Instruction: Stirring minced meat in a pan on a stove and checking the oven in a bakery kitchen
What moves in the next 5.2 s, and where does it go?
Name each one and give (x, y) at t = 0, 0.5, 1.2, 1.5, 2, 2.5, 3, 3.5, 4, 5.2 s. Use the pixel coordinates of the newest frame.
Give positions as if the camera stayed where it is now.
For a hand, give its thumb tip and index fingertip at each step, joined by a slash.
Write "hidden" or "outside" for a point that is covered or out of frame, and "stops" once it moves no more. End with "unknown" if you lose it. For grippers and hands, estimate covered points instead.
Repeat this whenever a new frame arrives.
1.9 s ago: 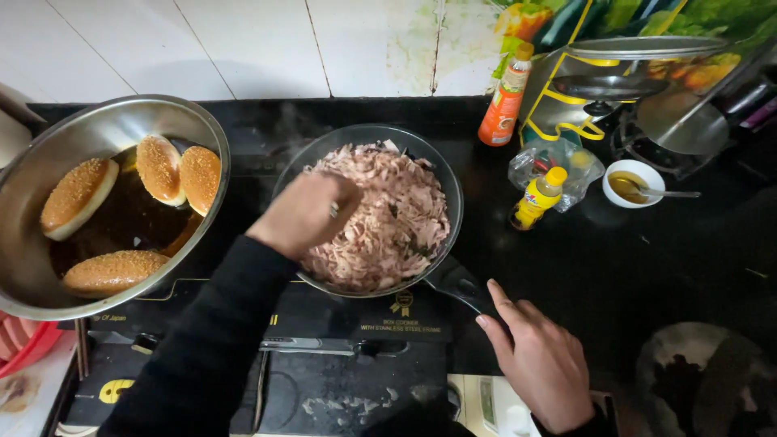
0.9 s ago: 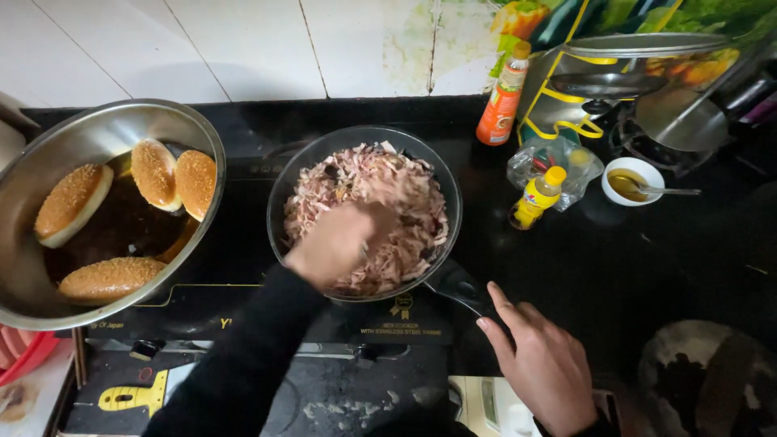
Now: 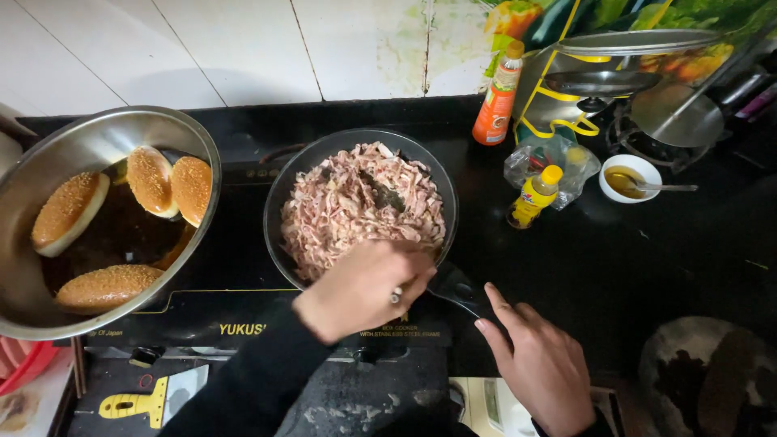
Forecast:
wooden chopsticks: (396, 291) (359, 183) (346, 237) (317, 170) (320, 296) (367, 247) (358, 280) (309, 213) (341, 343) (316, 327)
minced meat: (364, 212) (374, 226) (371, 209) (366, 221) (365, 213) (367, 210) (362, 215) (368, 226) (353, 227) (354, 227)
left hand: (420, 276)/(422, 288) (383, 162)/(381, 188) (370, 222)/(372, 241) (342, 152)/(340, 173) (358, 280)/(361, 305) (366, 239)/(374, 231) (359, 270)/(368, 279) (325, 195)/(322, 213) (376, 320)/(377, 338) (334, 318)/(339, 342)

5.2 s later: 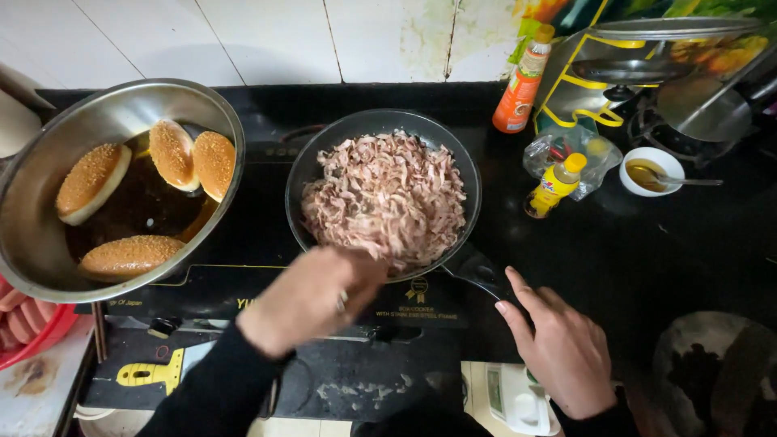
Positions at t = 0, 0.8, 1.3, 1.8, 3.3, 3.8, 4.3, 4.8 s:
wooden chopsticks: (344, 297) (335, 299) (296, 194) (311, 234) (299, 212) (341, 299) (353, 264) (371, 265)
left hand: (360, 289)/(366, 312) (357, 295)/(358, 319) (317, 181)/(325, 195) (351, 237)/(363, 247) (321, 198)/(315, 221) (371, 287)/(367, 307) (372, 247)/(370, 268) (374, 251)/(386, 268)

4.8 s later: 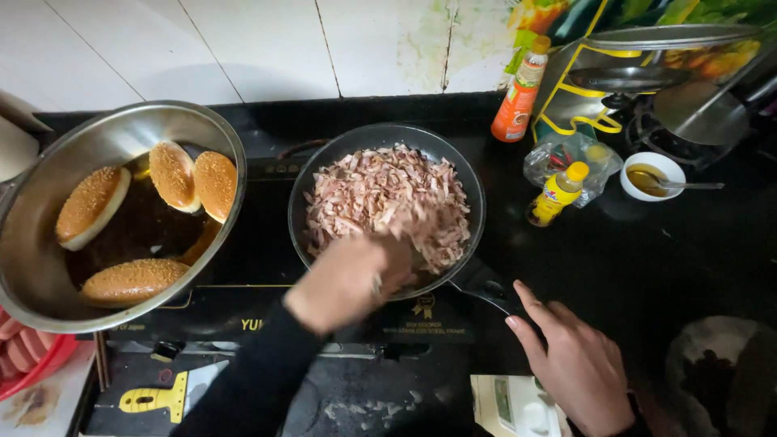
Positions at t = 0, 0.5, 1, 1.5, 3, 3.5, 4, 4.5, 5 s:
wooden chopsticks: (378, 283) (385, 267) (374, 224) (380, 234) (351, 281) (369, 262) (373, 223) (363, 225) (376, 286)
minced meat: (387, 206) (390, 207) (403, 214) (406, 214) (391, 212) (393, 212) (400, 221) (397, 218) (390, 211)
left hand: (380, 268)/(393, 285) (401, 263)/(408, 281) (397, 211)/(393, 234) (395, 224)/(405, 236) (395, 272)/(401, 272) (402, 254)/(408, 256) (395, 205)/(393, 224) (371, 205)/(379, 222) (397, 277)/(407, 284)

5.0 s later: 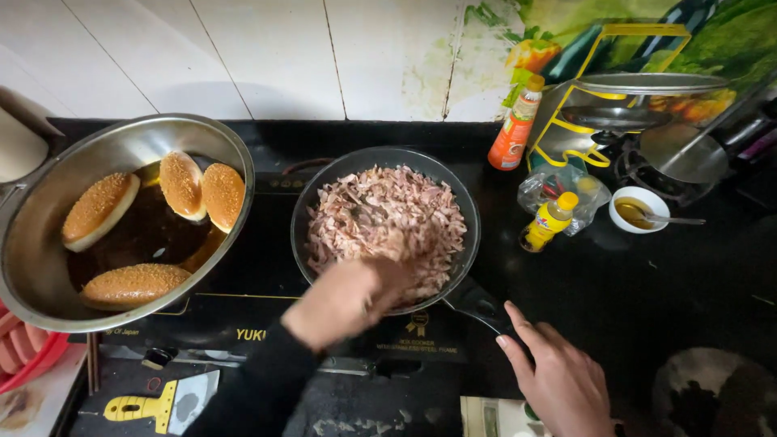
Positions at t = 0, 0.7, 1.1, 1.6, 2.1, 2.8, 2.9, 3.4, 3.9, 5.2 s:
wooden chopsticks: (369, 300) (341, 263) (338, 302) (304, 244) (314, 293) (326, 282) (312, 301) (323, 284) (362, 336) (319, 335)
left hand: (390, 292)/(399, 299) (363, 250)/(367, 269) (363, 280)/(365, 301) (322, 233)/(323, 257) (353, 288)/(347, 309) (344, 287)/(356, 289) (345, 295)/(357, 306) (343, 265)/(346, 279) (398, 322)/(408, 328) (315, 354)/(331, 339)

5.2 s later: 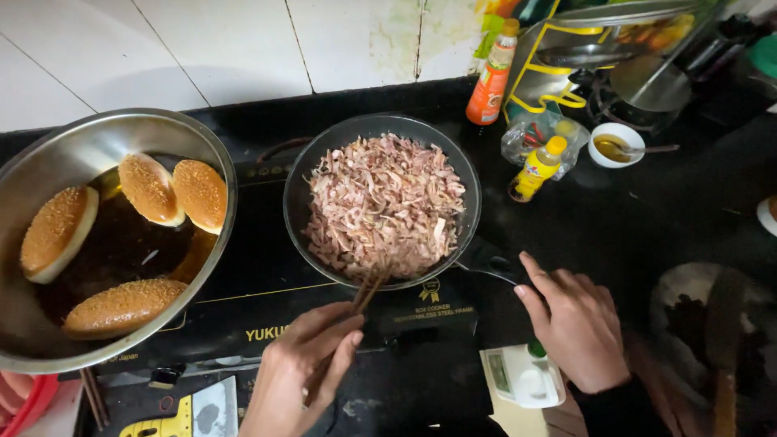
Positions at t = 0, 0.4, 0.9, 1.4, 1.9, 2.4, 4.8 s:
wooden chopsticks: (348, 318) (314, 345) (337, 333) (472, 342) (466, 308) (464, 315) hidden
left hand: (356, 338)/(366, 320) (311, 366)/(323, 336) (341, 364)/(341, 327) (491, 400)/(487, 363) (488, 348)/(491, 305) (397, 373)/(391, 384) outside
right hand: (522, 293)/(522, 256) (515, 298)/(523, 258) (515, 308)/(528, 264) (623, 358)/(636, 315) (664, 411)/(671, 367) (628, 402)/(634, 360) outside

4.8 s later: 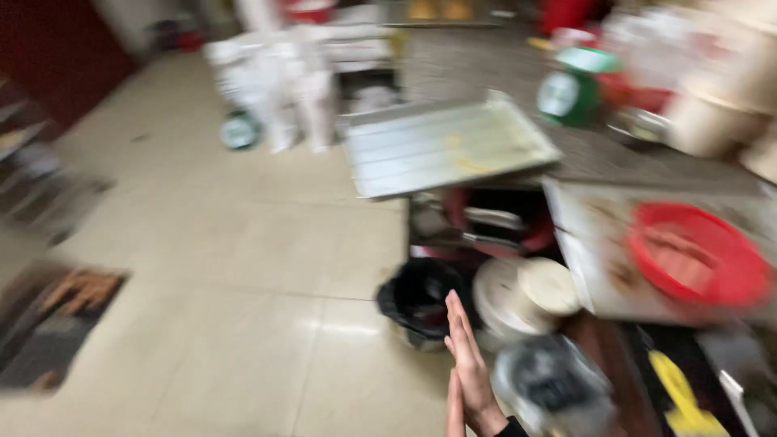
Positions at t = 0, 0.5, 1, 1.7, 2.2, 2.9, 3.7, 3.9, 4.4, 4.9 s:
left hand: (493, 432)/(478, 388) (76, 424)/(72, 391) unknown

